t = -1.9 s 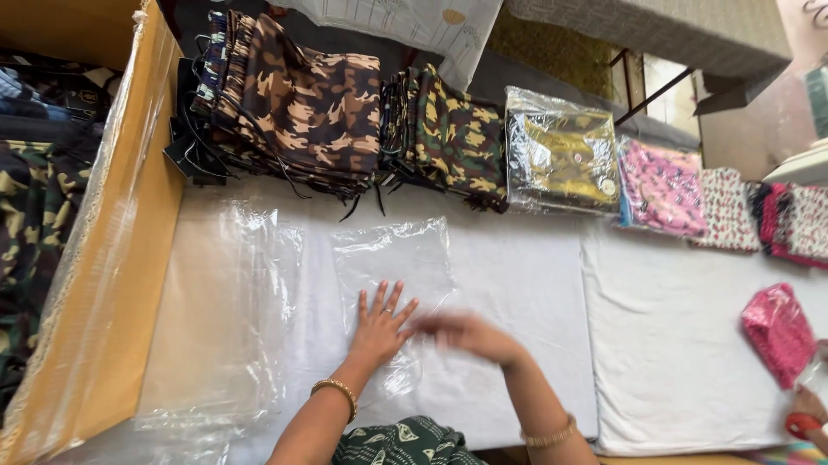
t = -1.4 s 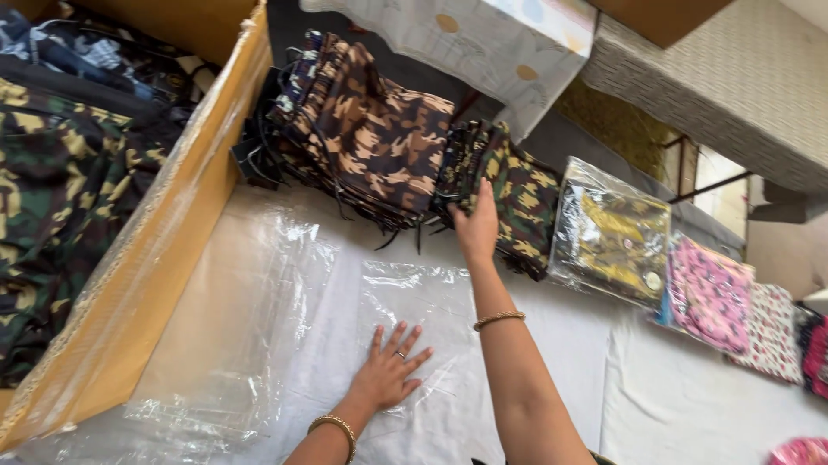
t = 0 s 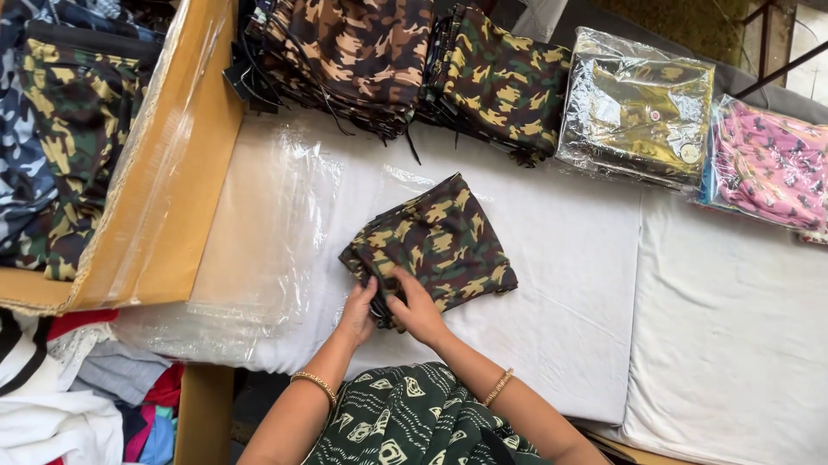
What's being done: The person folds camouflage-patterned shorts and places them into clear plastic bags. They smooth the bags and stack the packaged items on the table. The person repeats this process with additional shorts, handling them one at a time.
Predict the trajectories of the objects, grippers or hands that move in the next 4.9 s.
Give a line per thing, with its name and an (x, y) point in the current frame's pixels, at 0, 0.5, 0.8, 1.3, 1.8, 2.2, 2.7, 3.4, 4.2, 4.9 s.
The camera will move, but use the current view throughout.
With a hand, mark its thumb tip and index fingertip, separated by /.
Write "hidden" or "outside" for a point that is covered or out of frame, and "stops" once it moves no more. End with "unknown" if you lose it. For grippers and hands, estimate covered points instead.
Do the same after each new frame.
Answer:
green camouflage shorts: (433, 248) (416, 253) (475, 266) (469, 266) (464, 263) (458, 264) (458, 262) (443, 252) (480, 247) (497, 250)
black hang tag with cord: hidden hidden hidden hidden hidden hidden hidden hidden (438, 318) (465, 330)
left hand: (373, 277)/(381, 272) (368, 266)/(372, 261) (351, 242)/(349, 233) (347, 230)/(345, 222) (349, 239)/(331, 214) (354, 241)/(335, 220) (354, 238)/(339, 217) (382, 238)/(376, 220) (426, 296)/(412, 302) (434, 268)/(421, 250)
right hand: (393, 303)/(388, 272) (468, 261)/(463, 249) (618, 280)/(614, 267) (450, 288)/(469, 261) (455, 257)/(455, 243) (518, 281)/(531, 258) (583, 281)/(584, 278) (425, 248)/(429, 234) (551, 243)/(570, 226) (517, 292)/(550, 275)

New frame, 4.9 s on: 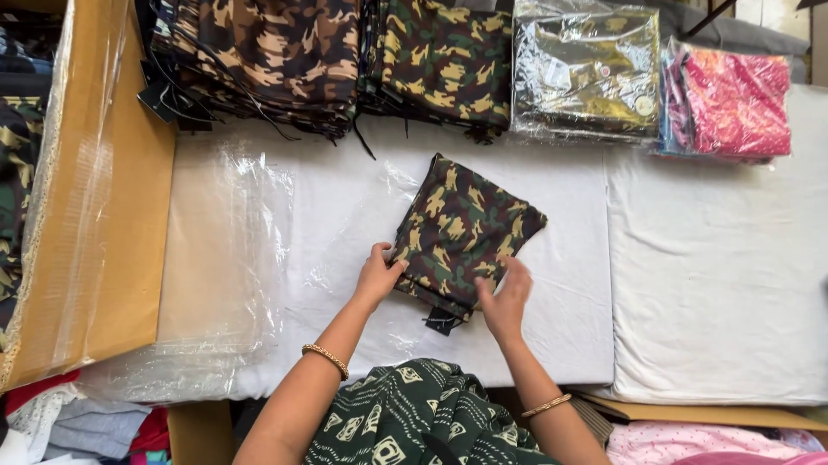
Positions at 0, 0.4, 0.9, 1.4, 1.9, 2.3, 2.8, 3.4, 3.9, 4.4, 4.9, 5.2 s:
green camouflage shorts: (463, 235) (461, 236) (466, 239) (486, 241) (512, 221) (463, 261) (469, 301) (453, 284) (412, 314) (434, 284) (435, 251) (433, 257)
clear plastic bag: (366, 245) (366, 245) (366, 245) (385, 249) (396, 220) (382, 215) (373, 217) (386, 199) (367, 222) (389, 202) (413, 213) (422, 223)
black hang tag with cord: (441, 320) (441, 325) (435, 327) (456, 308) (483, 294) (526, 310) (582, 330) hidden hidden (499, 302) (495, 303) hidden
left hand: (403, 263)/(389, 246) (408, 254)/(393, 248) (430, 272)/(421, 252) (357, 322)/(388, 286) (416, 287)/(419, 259) (391, 286)/(413, 277) (400, 248)/(411, 253) (401, 249)/(416, 255) (414, 252)/(409, 271) (427, 246)/(439, 240) (491, 288)/(486, 275) (410, 273)/(396, 250)
right hand: (487, 275)/(517, 254) (446, 308)/(445, 292) (470, 270)/(482, 243) (487, 251)/(488, 242) (518, 261)/(521, 243) (496, 301)/(484, 277) (512, 345)/(486, 326) (469, 304)/(460, 283) (458, 317)/(428, 313) (441, 291)/(439, 272) (434, 265)/(437, 237) (436, 257)/(436, 246)

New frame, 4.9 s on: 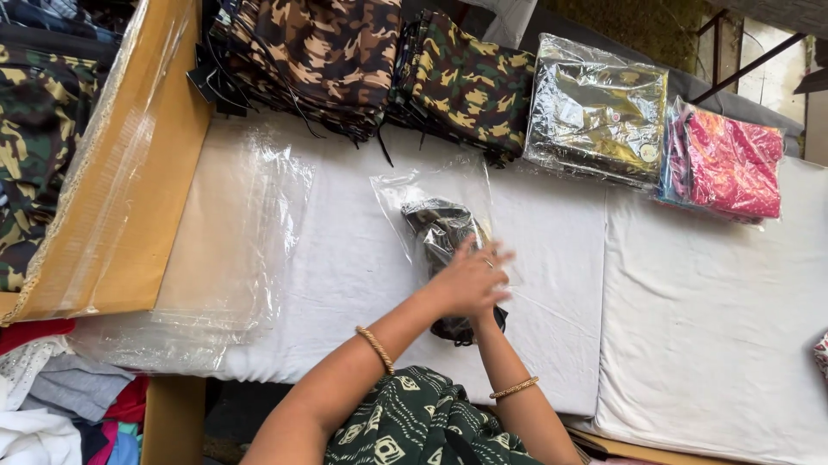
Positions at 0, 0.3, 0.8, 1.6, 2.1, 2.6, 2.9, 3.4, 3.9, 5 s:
green camouflage shorts: (450, 258) (448, 264) (477, 233) (418, 246) (414, 251) (413, 251) (412, 254) (412, 247) (416, 245) (412, 230)
clear plastic bag: (437, 217) (439, 231) (462, 233) (416, 243) (416, 242) (416, 242) (413, 240) (414, 240) (418, 241) (413, 228)
left hand: (506, 296)/(502, 285) (421, 278)/(410, 255) (434, 276)/(438, 253) (402, 293)/(406, 278) (418, 289)/(385, 261) (423, 279)/(383, 258) (409, 295)/(381, 259) (411, 295)/(386, 260) (411, 293)/(387, 261) (365, 253)/(366, 252)
right hand: (448, 272)/(455, 245) (451, 264)/(451, 254) (466, 254)/(472, 236) (430, 282)/(425, 256) (444, 263)/(450, 233) (421, 237)/(432, 219) (419, 221)/(426, 201) (413, 204)/(424, 179) (414, 210)/(429, 182) (434, 280)/(428, 255)

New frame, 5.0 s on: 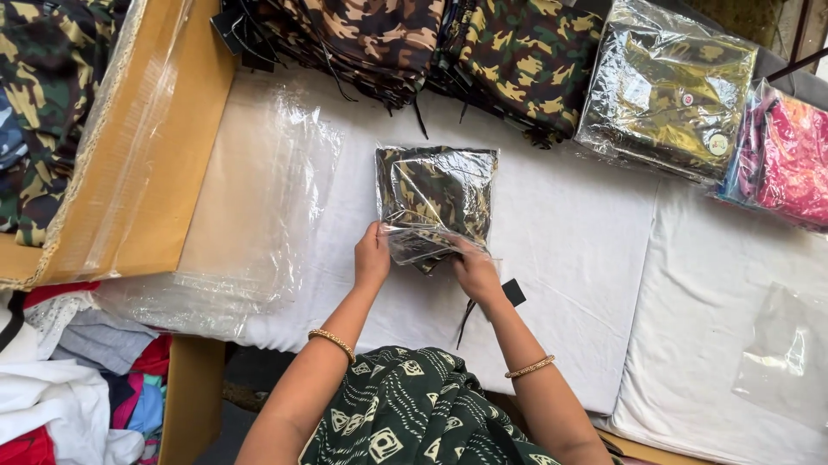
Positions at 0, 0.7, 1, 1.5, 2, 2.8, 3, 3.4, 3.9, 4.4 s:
green camouflage shorts: (436, 207) (433, 206) (433, 223) (433, 222) (433, 218) (442, 233) (441, 230) (435, 230) (457, 202) (489, 207)
clear plastic bag: (436, 204) (435, 203) (433, 234) (432, 232) (432, 217) (441, 240) (441, 233) (436, 230) (457, 206) (488, 216)
left hand: (385, 226)/(385, 225) (408, 285)/(411, 278) (389, 309)/(396, 301) (381, 325)/(394, 311) (402, 320)/(409, 290) (411, 256)/(418, 232) (414, 310)/(431, 277) (398, 257)/(367, 234) (485, 255)/(470, 196) (421, 265)/(425, 228)
right hand: (454, 260)/(450, 234) (446, 257)/(444, 233) (416, 309)/(412, 273) (422, 298)/(417, 261) (385, 241)/(381, 210) (444, 322)/(456, 289) (464, 352)/(471, 325) (464, 290)/(474, 262) (442, 291)/(432, 274) (492, 325)/(495, 316)

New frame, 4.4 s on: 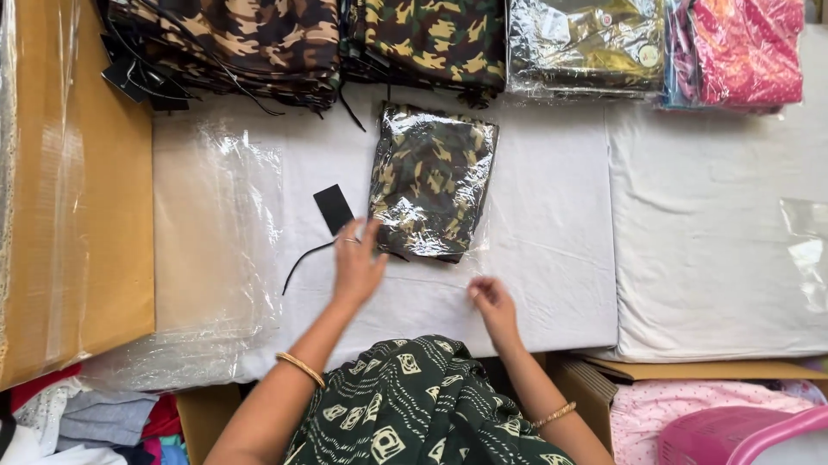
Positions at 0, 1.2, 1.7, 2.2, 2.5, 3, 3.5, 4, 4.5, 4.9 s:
black hang tag with cord: (334, 208) (381, 312) hidden hidden hidden hidden hidden hidden hidden hidden
left hand: (384, 255)/(376, 218) (394, 281)/(390, 262) (355, 262)/(363, 251) (410, 243)/(423, 229) (417, 230)/(429, 217) (402, 252)/(410, 238) (412, 242)/(416, 228) (423, 234)/(421, 229) (421, 245)/(423, 222) (415, 236)/(422, 226)
right hand: (471, 294)/(472, 284) (410, 300)/(411, 273) (432, 283)/(430, 274) (439, 261)/(439, 260) (440, 271)/(440, 249) (435, 269)/(440, 252) (443, 255)/(438, 245) (434, 241)/(436, 235) (443, 252)/(438, 241) (439, 233)/(442, 237)

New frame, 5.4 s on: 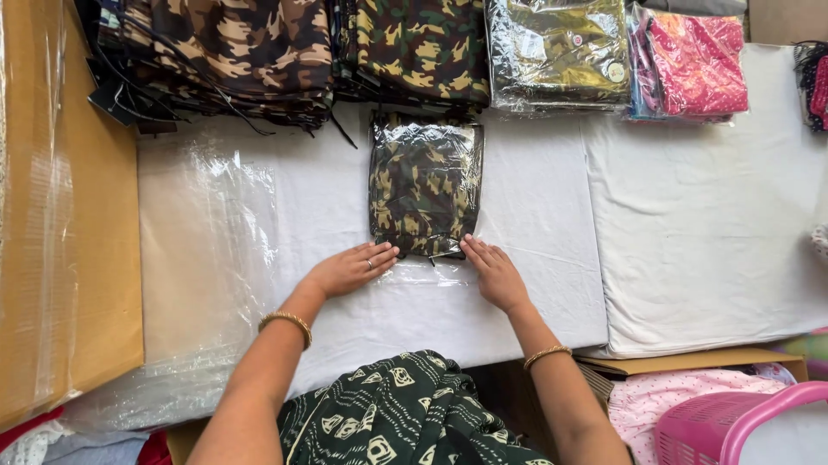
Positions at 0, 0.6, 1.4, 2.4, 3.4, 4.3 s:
left hand: (369, 267)/(395, 254) (383, 263)/(384, 261) (379, 264)/(376, 265) (413, 267)/(415, 261) (344, 180)/(346, 177) (370, 174)/(357, 149)
right hand: (488, 269)/(465, 239) (446, 288)/(448, 251) (453, 257)/(454, 254) (432, 293)/(423, 273) (373, 189)/(364, 162) (396, 169)/(399, 141)

